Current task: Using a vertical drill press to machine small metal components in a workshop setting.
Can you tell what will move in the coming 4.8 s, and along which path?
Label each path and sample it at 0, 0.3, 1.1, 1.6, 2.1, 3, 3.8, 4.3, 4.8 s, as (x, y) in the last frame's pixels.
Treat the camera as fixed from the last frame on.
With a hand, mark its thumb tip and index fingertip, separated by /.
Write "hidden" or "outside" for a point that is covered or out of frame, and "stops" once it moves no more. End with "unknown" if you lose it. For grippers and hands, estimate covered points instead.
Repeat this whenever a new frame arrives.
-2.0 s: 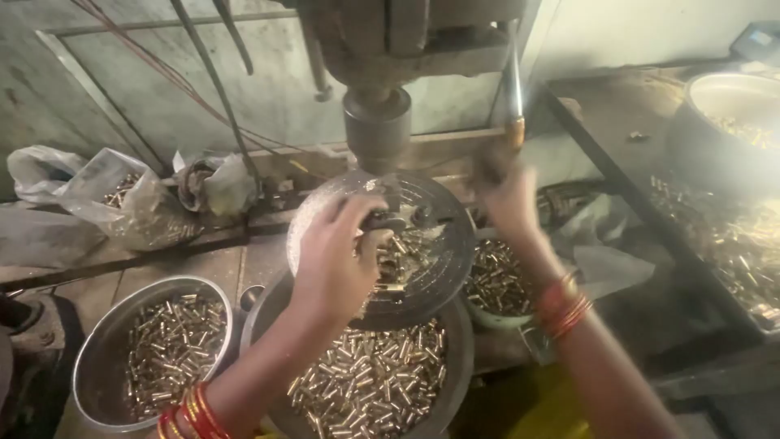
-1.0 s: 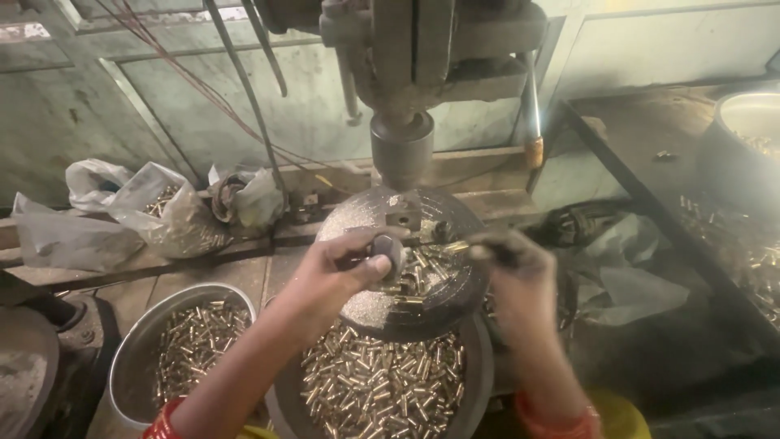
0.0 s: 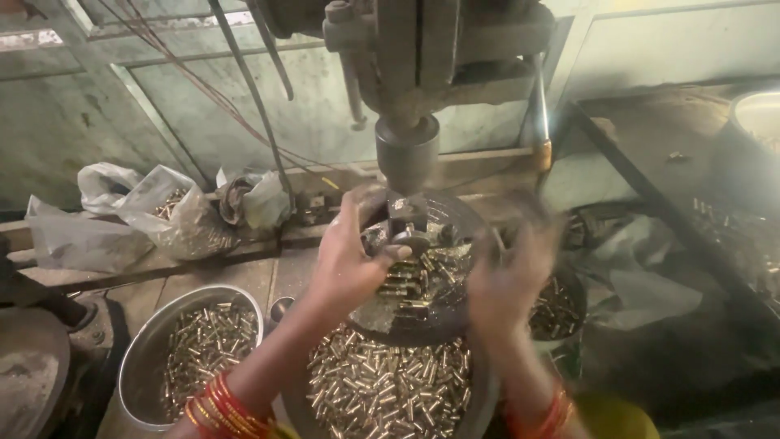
round metal holder jig: (407, 245) (404, 260) (414, 240) (389, 252) (380, 246) (437, 257) (409, 239) (410, 269) (408, 245)
drill press feed lever with orange tip: (541, 124) (557, 87) (544, 114) (544, 114) (544, 114) (544, 114) (544, 114) (563, 88) (543, 122)
small brass pin: hidden hidden hidden hidden hidden (465, 248) (411, 223) (411, 253) hidden
left hand: (408, 247)/(378, 187) (404, 264)/(389, 207) (412, 247)/(420, 219) (398, 262)/(405, 234) (386, 258)/(378, 220) (441, 265)/(452, 241) (398, 239)/(368, 179) (405, 275)/(372, 213) (403, 253)/(408, 228)
right hand: (483, 230)/(494, 230) (522, 89)/(549, 61) (503, 296)/(499, 297) (497, 295)/(500, 286) (493, 289)/(492, 283) (478, 245)/(484, 237) (465, 247)/(456, 235) (504, 63)/(499, 58) (520, 218)/(520, 216)

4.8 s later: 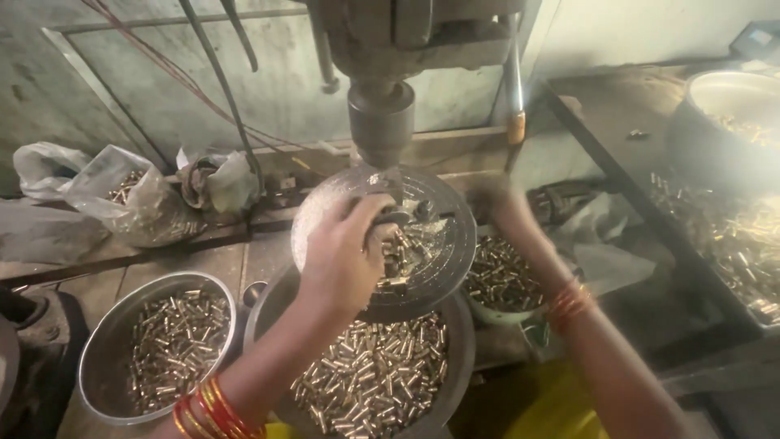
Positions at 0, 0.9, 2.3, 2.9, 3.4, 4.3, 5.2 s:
round metal holder jig: (391, 219) (351, 237) (392, 224) (399, 222) (386, 208) (359, 231) (370, 224)
drill press feed lever with orange tip: (514, 95) (514, 95) (514, 95) (538, 49) (511, 92) stops
left hand: (387, 227)/(391, 203) (355, 247)/(354, 218) (373, 232)/(375, 204) (392, 228)/(359, 171) (386, 216)/(385, 195) (363, 241)/(358, 214) (367, 237)/(376, 208)
right hand: (495, 195)/(495, 193) (500, 262)/(502, 251) (444, 223)/(436, 207) (484, 17)/(497, 3) (463, 219)/(458, 208) (482, 263)/(479, 253) (429, 219)/(432, 194)

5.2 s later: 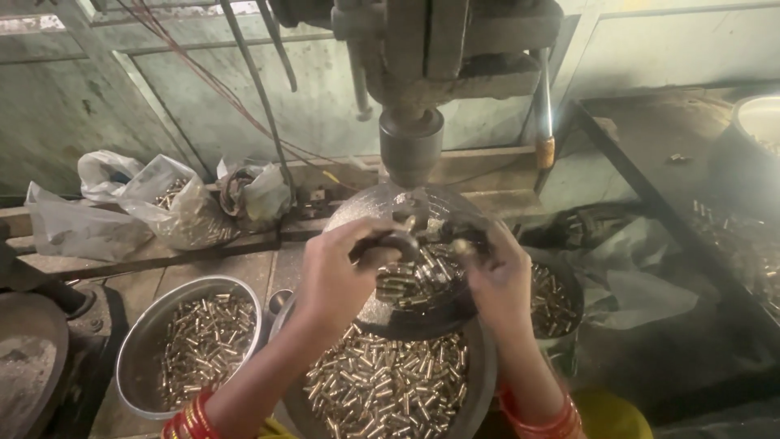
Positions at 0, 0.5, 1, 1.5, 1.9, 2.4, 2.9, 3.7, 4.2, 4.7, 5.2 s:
round metal holder jig: (394, 245) (410, 236) (417, 252) (414, 239) (412, 240) (398, 255) (391, 240) (413, 254) (406, 226) (402, 235) (388, 249)
drill press feed lever with orange tip: (545, 122) (545, 122) (565, 81) (538, 122) (538, 122) (538, 122) (538, 122) (563, 77) (539, 108) (528, 111) (528, 111)
small brass pin: hidden hidden hidden hidden hidden (452, 250) (407, 222) (416, 238) hidden hidden hidden
left hand: (390, 258)/(401, 229) (408, 238)/(381, 175) (414, 256)/(384, 196) (406, 246)/(410, 218) (411, 247)/(420, 227) (394, 262)/(416, 247) (387, 248)/(398, 227) (410, 256)/(390, 206) (401, 230)/(398, 210) (398, 245)/(408, 216) (384, 256)/(399, 235)
right hand: (453, 243)/(458, 218) (471, 238)/(480, 224) (505, 63)/(519, 49) (518, 245)/(512, 241) (511, 276)/(509, 279) (470, 252)/(463, 242) (452, 241)/(446, 217) (523, 68)/(552, 45) (505, 130)/(500, 127) (500, 277)/(503, 266) (495, 243)/(491, 227)

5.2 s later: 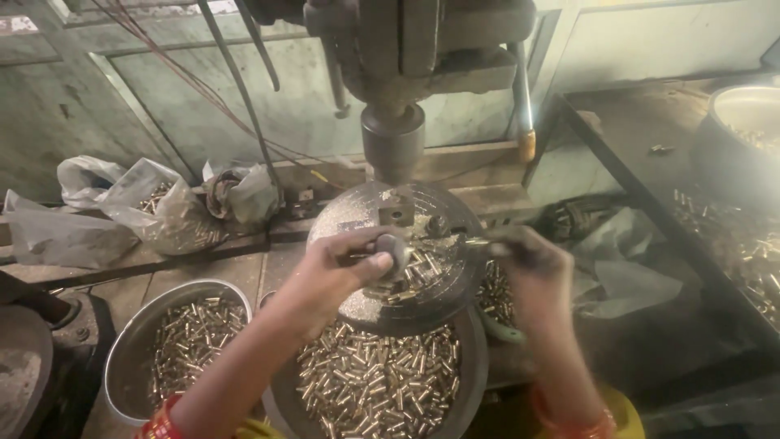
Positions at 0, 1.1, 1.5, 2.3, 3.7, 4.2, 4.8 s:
round metal holder jig: (389, 255) (401, 231) (408, 240) (409, 242) (349, 241) (393, 247) (403, 233)
drill press feed lever with orange tip: (524, 115) (524, 115) (556, 61) (531, 114) stops
small brass pin: (477, 243) (402, 217) (408, 226) hidden hidden hidden hidden
left hand: (385, 263)/(399, 240) (403, 238)/(370, 174) (411, 247)/(382, 180) (414, 250)/(418, 225) (353, 250)/(354, 221) (388, 256)/(391, 225) (379, 246)/(361, 183)
right hand: (494, 244)/(489, 228) (468, 220)/(466, 213) (501, 48)/(515, 22) (485, 286)/(484, 282) (424, 229)/(418, 221) (433, 261)/(437, 225) (501, 178)/(525, 158)

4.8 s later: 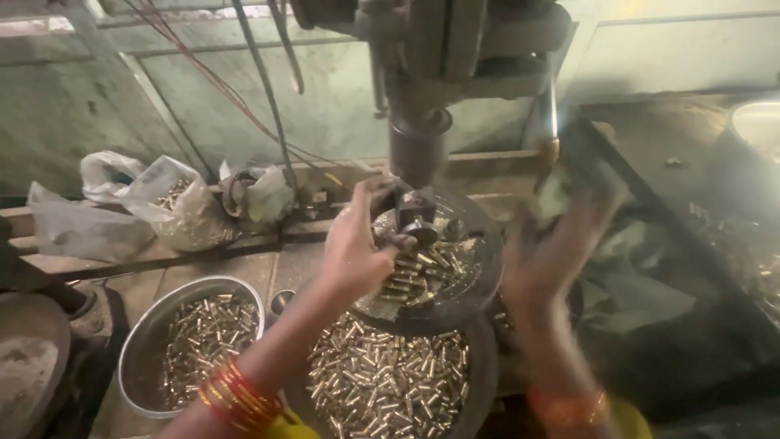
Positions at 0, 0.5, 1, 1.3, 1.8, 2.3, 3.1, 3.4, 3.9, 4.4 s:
round metal holder jig: (418, 235) (427, 251) (422, 245) (416, 245) (412, 258) (398, 246) (416, 247) (421, 233) (410, 243) (390, 249)
drill press feed lever with orange tip: (550, 119) (546, 92) (546, 125) (546, 125) (546, 125) (546, 125) (557, 80) (548, 90) (539, 119) (539, 119)
small brass pin: hidden hidden hidden hidden (447, 251) (409, 226) (416, 233) hidden hidden hidden
left hand: (394, 248)/(378, 185) (405, 250)/(395, 201) (409, 256)/(426, 225) (418, 252)/(433, 236) (409, 261)/(428, 240) (392, 253)/(403, 237) (412, 254)/(392, 197) (414, 234)/(378, 183) (411, 252)/(422, 224) (389, 258)/(404, 234)
right hand: (519, 184)/(544, 165) (525, 68)/(529, 59) (500, 272)/(504, 269) (485, 289)/(488, 289) (466, 260)/(462, 242) (451, 251)/(446, 232) (502, 58)/(531, 35) (519, 93)/(506, 89) (487, 290)/(489, 290) (493, 249)/(490, 234)

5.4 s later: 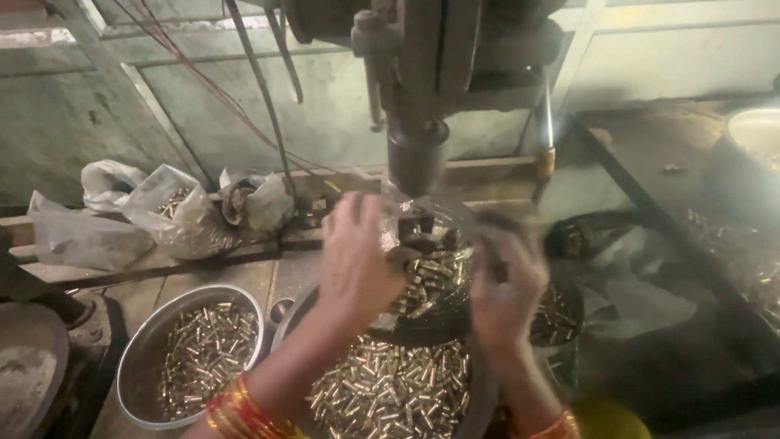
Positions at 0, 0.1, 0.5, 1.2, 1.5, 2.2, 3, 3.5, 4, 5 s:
round metal holder jig: (409, 250) (418, 245) (421, 256) (426, 253) (433, 255) (418, 269) (428, 259) (416, 257) (407, 245) (404, 267)
drill press feed lever with orange tip: (546, 132) (546, 132) (562, 92) (559, 139) (559, 139) (559, 139) (559, 139) (561, 106) (539, 110) (545, 136)
small brass pin: hidden hidden hidden hidden hidden (444, 262) (425, 240) hidden hidden hidden
left hand: (403, 253)/(392, 205) (399, 251)/(385, 183) (413, 262)/(404, 198) (422, 260)/(431, 233) (441, 263)/(447, 246) (418, 271)/(437, 256) (402, 274)/(410, 242) (420, 261)/(398, 205) (404, 248)/(376, 209) (403, 275)/(419, 251)
right hand: (480, 242)/(477, 230) (528, 173)/(544, 155) (518, 69)/(515, 58) (498, 295)/(493, 298) (492, 288)/(490, 289) (465, 270)/(461, 256) (462, 267)/(456, 249) (517, 100)/(529, 89) (514, 133)/(500, 131) (507, 264)/(504, 251)

